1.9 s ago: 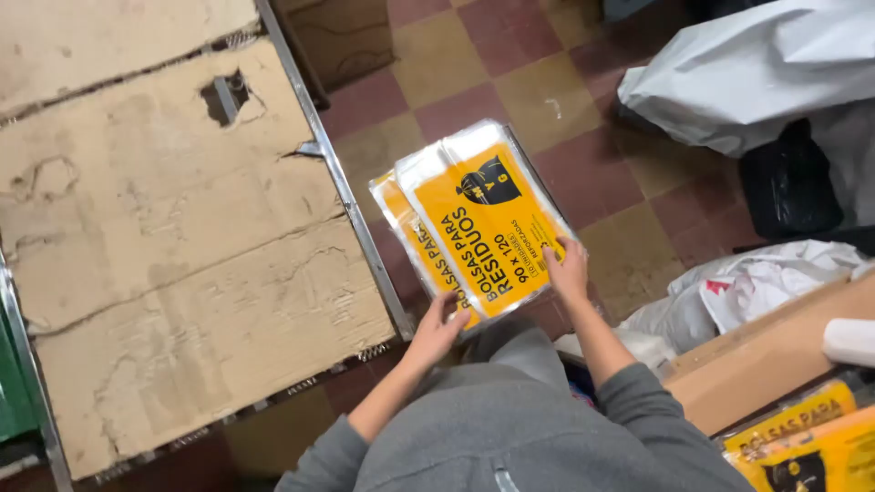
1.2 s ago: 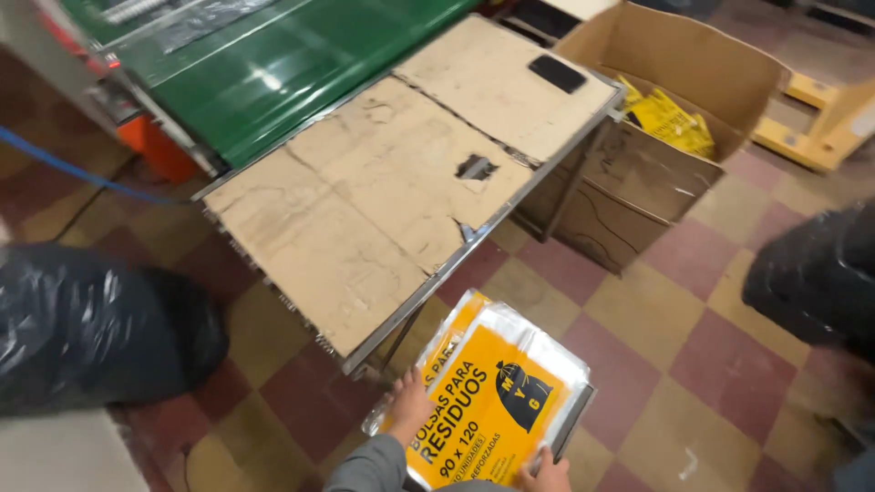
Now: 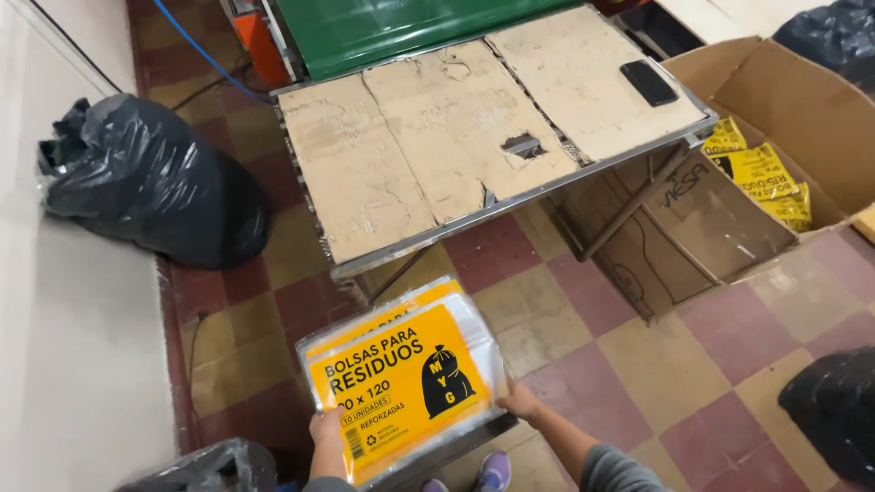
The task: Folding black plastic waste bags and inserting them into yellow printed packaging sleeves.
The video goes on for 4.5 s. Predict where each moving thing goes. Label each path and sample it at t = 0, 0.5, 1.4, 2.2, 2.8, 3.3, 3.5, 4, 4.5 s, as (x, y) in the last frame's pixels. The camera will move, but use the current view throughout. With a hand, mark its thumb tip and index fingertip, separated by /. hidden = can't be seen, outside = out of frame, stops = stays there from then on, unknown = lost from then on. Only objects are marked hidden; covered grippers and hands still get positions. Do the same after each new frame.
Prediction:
cardboard-covered metal table: (479, 134) (479, 134) (479, 134) (497, 123) (499, 165) (495, 115) stops
left hand: (343, 398)/(335, 400) (338, 391)/(300, 402) (637, 314)/(632, 311) (472, 222)/(476, 230) unknown
right hand: (496, 402)/(495, 385) (546, 385)/(557, 361) (666, 355)/(648, 344) (608, 156)/(601, 161) (607, 189)/(599, 197) (595, 134)/(596, 143) (558, 77)/(556, 74) stops

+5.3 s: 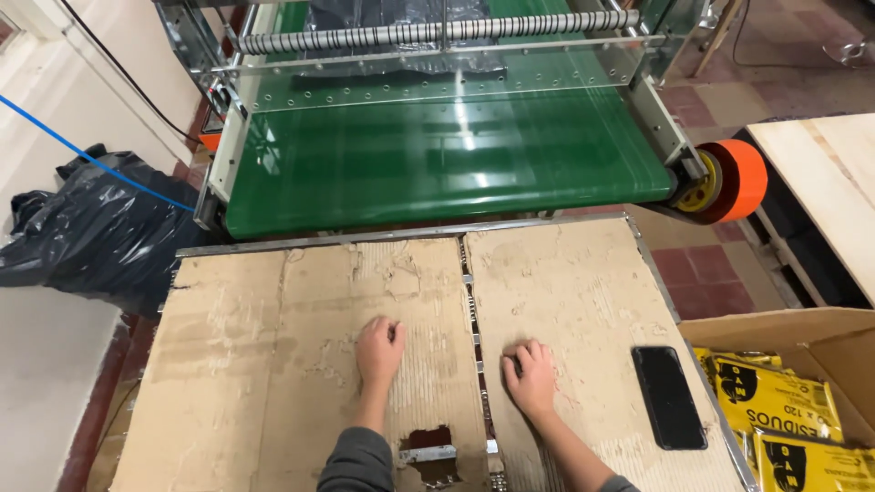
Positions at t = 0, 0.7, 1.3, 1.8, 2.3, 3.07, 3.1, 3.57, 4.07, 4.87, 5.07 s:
black plastic waste bag: (399, 41) (399, 41) (399, 41) (399, 41) (399, 41) (399, 41) (399, 41) (399, 41) (404, 155) outside (377, 371)
left hand: (400, 324)/(392, 331) (401, 268)/(404, 276) (394, 266)/(399, 292) (387, 270)/(387, 297) (397, 273)/(395, 291) (401, 261)/(408, 276) (401, 260)/(408, 275) (401, 256)/(408, 268) (353, 234)/(372, 232) outside (193, 278)/(199, 294)
right hand: (506, 359)/(509, 354) (503, 350)/(511, 354) (503, 345)/(513, 358) (504, 345)/(514, 359) (505, 345)/(513, 357) (506, 344)/(515, 354) (506, 344)/(515, 354) (506, 343)/(516, 354) (538, 345)/(541, 338) outside (628, 415)/(630, 426)

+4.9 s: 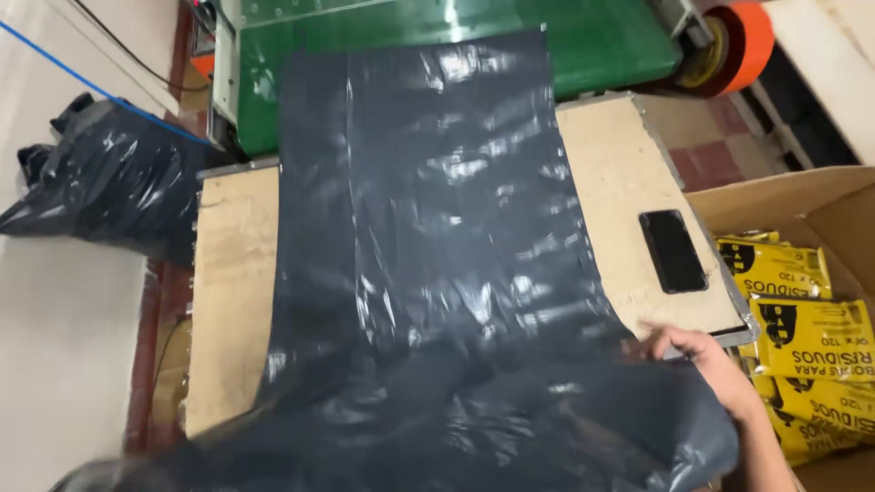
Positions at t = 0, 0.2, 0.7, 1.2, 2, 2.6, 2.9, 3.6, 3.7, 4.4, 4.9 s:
black plastic waste bag: (431, 301) (416, 223) (426, 181) (461, 242) (464, 219) (479, 264) (476, 250) (467, 254) (466, 264) (481, 273) (511, 305)
left hand: (187, 401)/(191, 397) (254, 151)/(259, 168) (303, 304)/(285, 314) (347, 299)/(321, 294) (355, 145)/(382, 162) (335, 226)/(332, 230) (335, 199)/(328, 186) (396, 324)/(381, 294) (450, 278)/(437, 248) (398, 360)/(389, 339) (451, 273)/(460, 299)
right hand: (644, 369)/(656, 360) (635, 255)/(637, 263) (598, 231)/(602, 239) (632, 242)/(651, 236) (557, 95)/(556, 90) (617, 189)/(608, 187) (584, 141)/(583, 131) (577, 258)/(571, 235) (506, 248)/(504, 224) (485, 326)/(480, 281) (535, 333)/(518, 338)

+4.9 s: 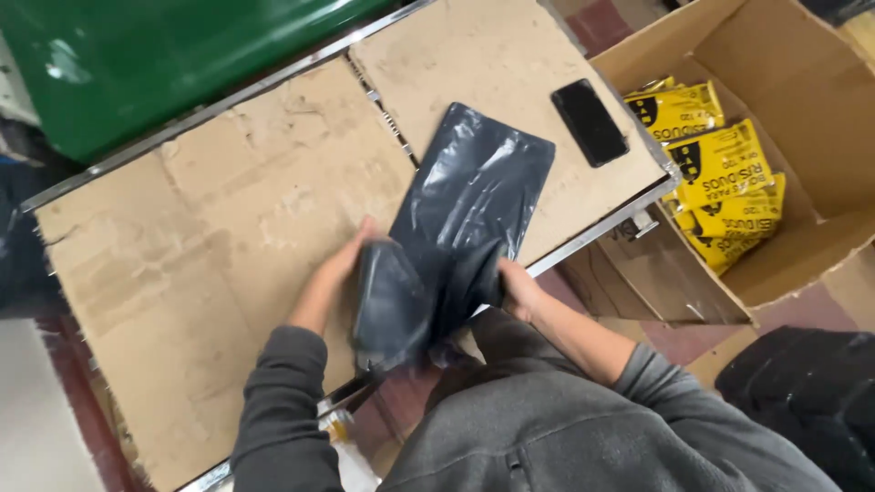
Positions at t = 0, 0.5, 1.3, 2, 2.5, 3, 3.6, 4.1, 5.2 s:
black plastic waste bag: (451, 239) (493, 183) (436, 195) (450, 201) (487, 217) (478, 221) (466, 242) (380, 239) (386, 303)
yellow printed packaging sleeve: (228, 484) (228, 484) outside outside (201, 291) (249, 262) (238, 293) (187, 282) (353, 287)
left hand: (378, 225)/(396, 249) (426, 176)/(402, 184) outside outside (314, 253)/(310, 247) (342, 270)/(335, 267) (339, 281)/(329, 281) (300, 331)/(288, 333) (365, 392)/(366, 375)
right hand: (483, 261)/(466, 269) (543, 243)/(534, 249) (472, 166)/(469, 162) (497, 178)/(492, 173) (548, 190)/(540, 174) (533, 182)/(520, 173) (507, 190)/(495, 188) (442, 223)/(436, 228) (467, 296)/(472, 294)

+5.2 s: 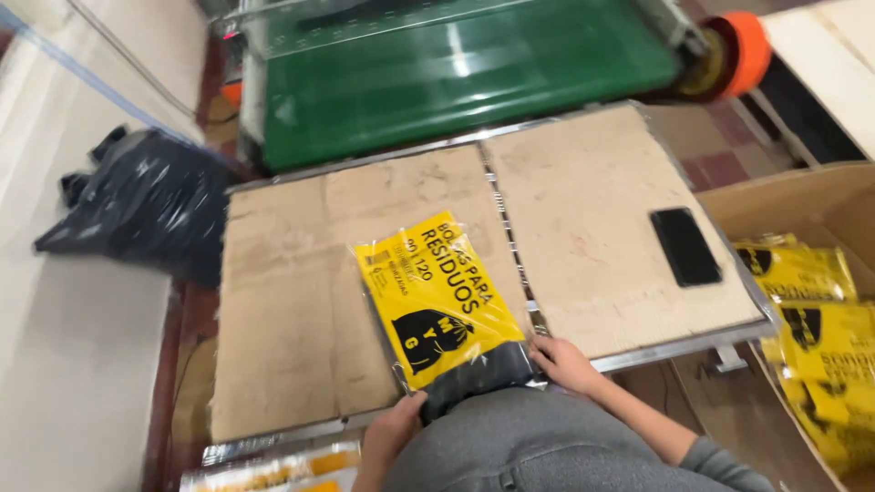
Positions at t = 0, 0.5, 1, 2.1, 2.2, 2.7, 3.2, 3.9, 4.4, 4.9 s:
black plastic waste bag: (458, 335) (724, 362) outside hidden hidden hidden hidden hidden hidden hidden
yellow printed packaging sleeve: (440, 303) (707, 342) outside hidden hidden hidden hidden hidden hidden hidden
black plastic waste bag: hidden hidden hidden outside outside (505, 62) (560, 136) (494, 140) (489, 182) (482, 195)
right hand: (531, 354)/(537, 355) (685, 382)/(672, 323) outside (573, 300)/(571, 300) (588, 298)/(585, 299) (627, 209)/(664, 165) (689, 309)/(680, 301) (654, 223)/(665, 228) (618, 211)/(631, 188) (580, 110)/(589, 116)

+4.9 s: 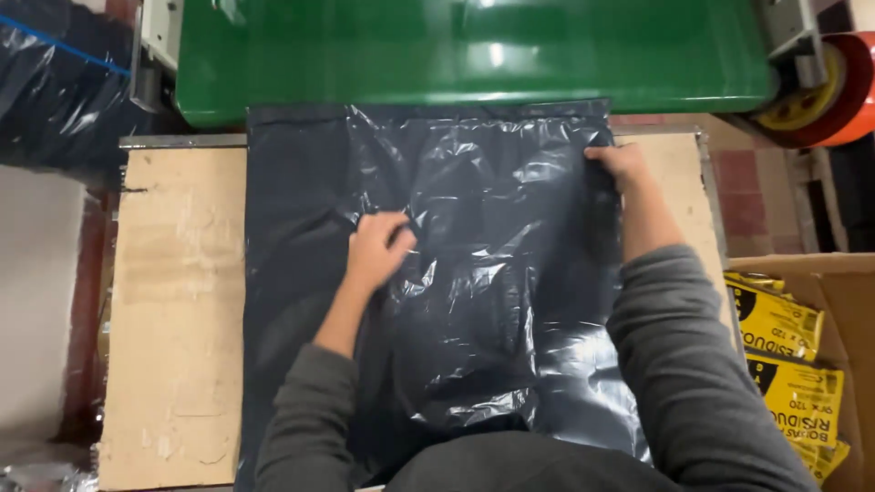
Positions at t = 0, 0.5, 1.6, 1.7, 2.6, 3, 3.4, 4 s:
black plastic waste bag: (437, 287) (473, 289) (472, 318) (478, 313) (479, 406) (449, 446) outside (627, 407)
left hand: (409, 236)/(403, 220) (243, 178)/(321, 191) (282, 229)/(284, 206) (260, 216)/(266, 203) (448, 386)/(427, 337) (325, 487)/(305, 431) (413, 491)/(412, 475) (485, 330)/(470, 327)
right hand: (587, 152)/(596, 157) (637, 238)/(644, 216) (625, 202)/(628, 195) (672, 207)/(674, 202) (473, 355)/(489, 312) (566, 394)/(583, 360) (435, 481)/(420, 451) (586, 430)/(569, 420)

